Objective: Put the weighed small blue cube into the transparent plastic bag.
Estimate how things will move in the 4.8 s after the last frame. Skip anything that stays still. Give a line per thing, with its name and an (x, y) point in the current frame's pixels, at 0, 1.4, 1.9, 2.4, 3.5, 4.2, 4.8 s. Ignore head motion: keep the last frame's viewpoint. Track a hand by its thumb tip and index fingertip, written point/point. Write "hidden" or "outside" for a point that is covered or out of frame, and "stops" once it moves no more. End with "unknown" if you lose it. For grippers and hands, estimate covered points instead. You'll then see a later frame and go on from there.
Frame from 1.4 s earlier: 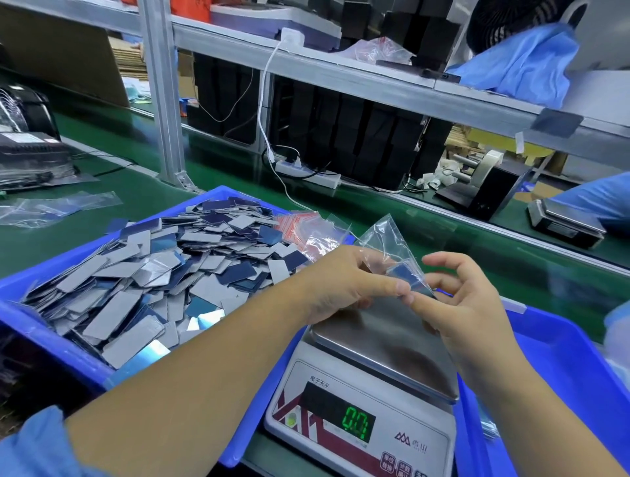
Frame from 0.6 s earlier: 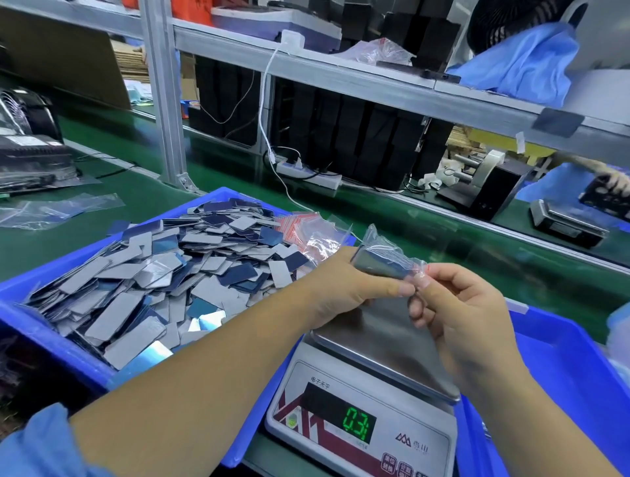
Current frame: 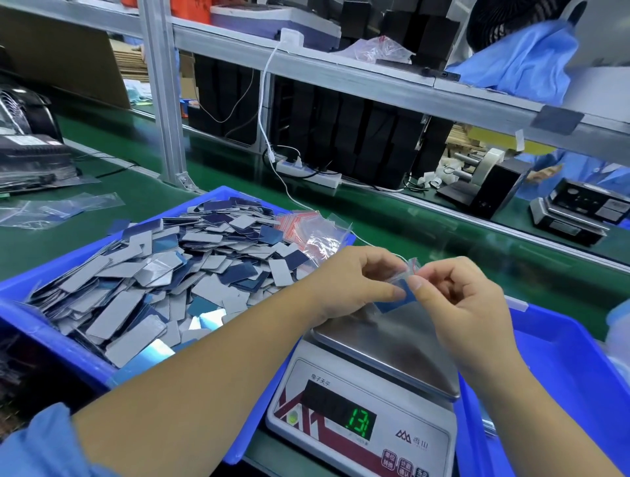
clear zip bag of small blue plates: (396, 289) (394, 303) (395, 309) (393, 313) (409, 308) (405, 310) (388, 299)
left hand: (397, 294)/(408, 275) (394, 280)/(392, 280) (400, 285)/(401, 283) (400, 287)/(400, 288) (398, 285)/(397, 283) (391, 282)/(392, 284) (369, 258)/(371, 269)
right hand: (406, 277)/(414, 278) (413, 284)/(421, 275) (410, 286)/(420, 282) (407, 289)/(416, 284) (428, 288)/(451, 289) (413, 290)/(415, 278) (411, 297)/(411, 286)

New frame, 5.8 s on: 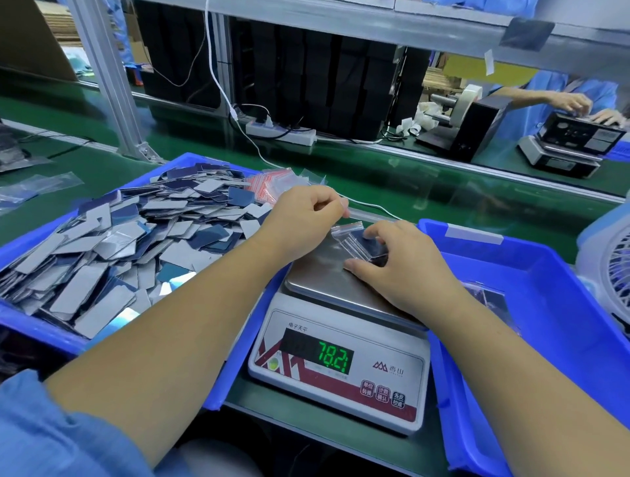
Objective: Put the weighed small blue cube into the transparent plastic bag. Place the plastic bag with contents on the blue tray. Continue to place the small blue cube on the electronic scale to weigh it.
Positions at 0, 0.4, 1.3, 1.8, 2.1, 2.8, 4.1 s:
clear zip bag of small blue plates: (360, 245) (450, 222) hidden hidden hidden hidden hidden
left hand: (341, 199)/(347, 217) (337, 196)/(345, 214) (301, 158)/(310, 154) (180, 124)/(182, 113) (159, 119)/(166, 111) (146, 113)/(152, 103) (332, 222)/(350, 200)
right hand: (346, 259)/(361, 236) (448, 230)/(445, 214) (292, 245)/(297, 248) (211, 203)/(212, 200) (164, 207)/(155, 194) (224, 187)/(201, 196) (406, 243)/(390, 235)

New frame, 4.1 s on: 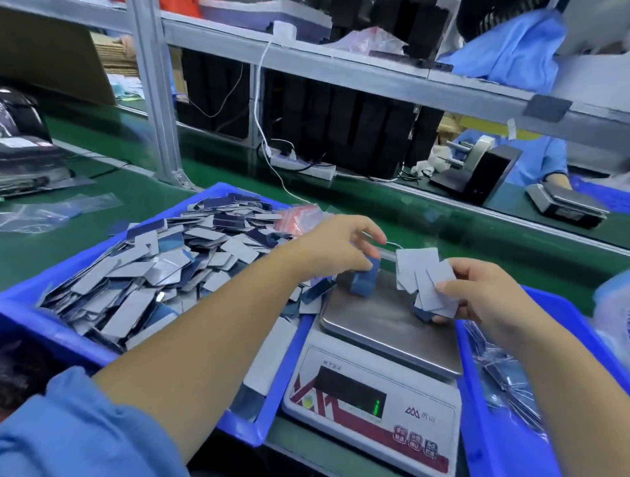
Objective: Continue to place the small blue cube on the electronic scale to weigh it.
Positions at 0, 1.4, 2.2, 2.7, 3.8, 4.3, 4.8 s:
bunch of small grey and blue plates: (426, 281) (396, 303) (396, 303) (396, 303) (395, 303) (404, 307) (405, 308)
small shiny blue plate: (365, 276) hidden (360, 252) (378, 296) (378, 296) (378, 304) (379, 308)
left hand: (365, 263)/(384, 245) (322, 278)/(331, 269) (344, 234)/(347, 224) (371, 263)/(377, 260) (366, 260)/(385, 253) (376, 308)/(397, 282) (382, 316)/(378, 287)
right hand: (435, 289)/(420, 281) (428, 279)/(414, 272) (423, 268)/(415, 267) (418, 275)/(414, 276) (401, 298)/(415, 297) (404, 316)/(417, 301) (404, 321)/(419, 295)

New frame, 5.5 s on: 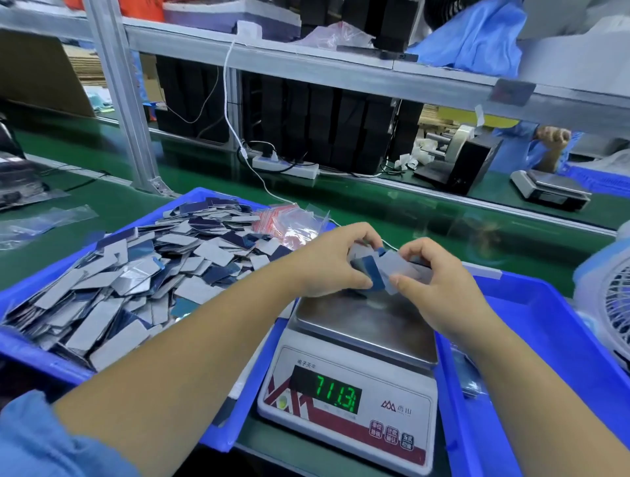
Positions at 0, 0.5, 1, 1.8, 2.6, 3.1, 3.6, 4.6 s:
bunch of small grey and blue plates: (384, 269) (384, 277) (376, 278) (380, 282) (376, 277) (373, 281) (380, 284) (380, 289)
left hand: (368, 281)/(380, 253) (372, 277)/(390, 250) (357, 273)/(368, 258) (361, 268)/(364, 264) (359, 274)/(373, 260) (361, 281)/(379, 254) (359, 279)/(375, 262) (364, 281)/(379, 264)
right hand: (390, 277)/(394, 263) (386, 278)/(383, 262) (385, 290)/(378, 273) (395, 288)/(388, 274) (386, 274)/(385, 269) (378, 282)/(373, 270) (397, 279)/(392, 266) (391, 279)/(386, 269)

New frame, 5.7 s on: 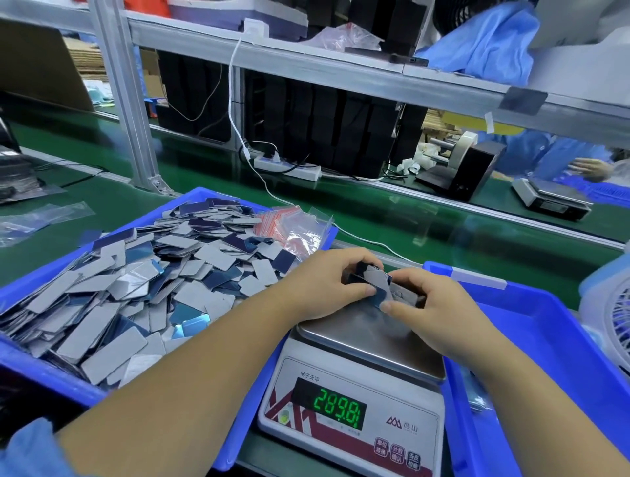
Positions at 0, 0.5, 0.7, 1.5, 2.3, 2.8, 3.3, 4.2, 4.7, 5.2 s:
bunch of small grey and blue plates: (384, 286) (386, 281) (385, 286) (391, 285) (387, 287) (384, 287) (380, 286) (391, 286) (404, 281) (395, 288)
left hand: (371, 284)/(383, 265) (379, 273)/(393, 248) (369, 265)/(381, 259) (333, 253)/(345, 245) (374, 290)/(367, 274) (372, 264)/(376, 265) (356, 272)/(356, 279) (359, 289)/(392, 262) (365, 290)/(390, 242) (362, 280)/(384, 247)
right hand: (380, 303)/(378, 288) (387, 293)/(384, 273) (379, 296)/(373, 270) (396, 290)/(394, 285) (382, 302)/(386, 298) (381, 295)/(370, 274) (384, 291)/(377, 258) (389, 295)/(381, 262) (395, 285)/(398, 244) (389, 292)/(383, 254)

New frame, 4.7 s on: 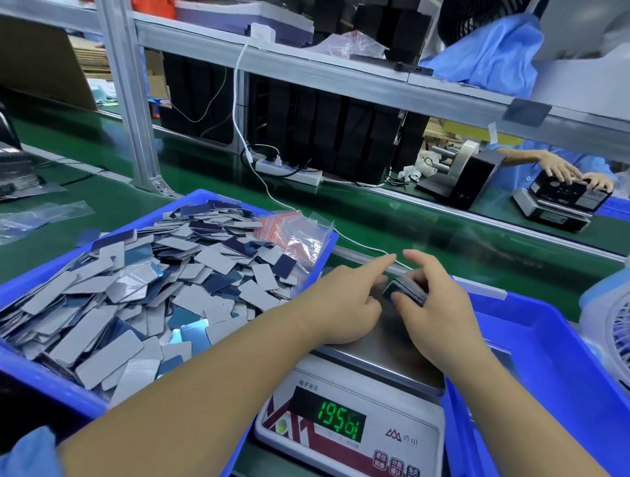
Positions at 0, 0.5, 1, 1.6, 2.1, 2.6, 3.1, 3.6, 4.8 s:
bunch of small grey and blue plates: (406, 290) (396, 297) (392, 274) (384, 293) (386, 292) (384, 293) (380, 299) (386, 295) (391, 283)
left hand: (366, 298)/(392, 250) (363, 288)/(386, 255) (414, 283)/(412, 273) (400, 288)/(414, 277) (406, 287)/(415, 266) (403, 294)/(409, 260) (398, 275)/(407, 260) (403, 269)/(405, 259) (388, 283)/(380, 256)
right hand: (396, 293)/(400, 253) (390, 300)/(385, 262) (399, 299)/(392, 245) (360, 338)/(372, 254) (387, 325)/(368, 263) (357, 328)/(370, 255) (356, 329)/(372, 249) (361, 323)/(391, 234) (364, 308)/(393, 236)

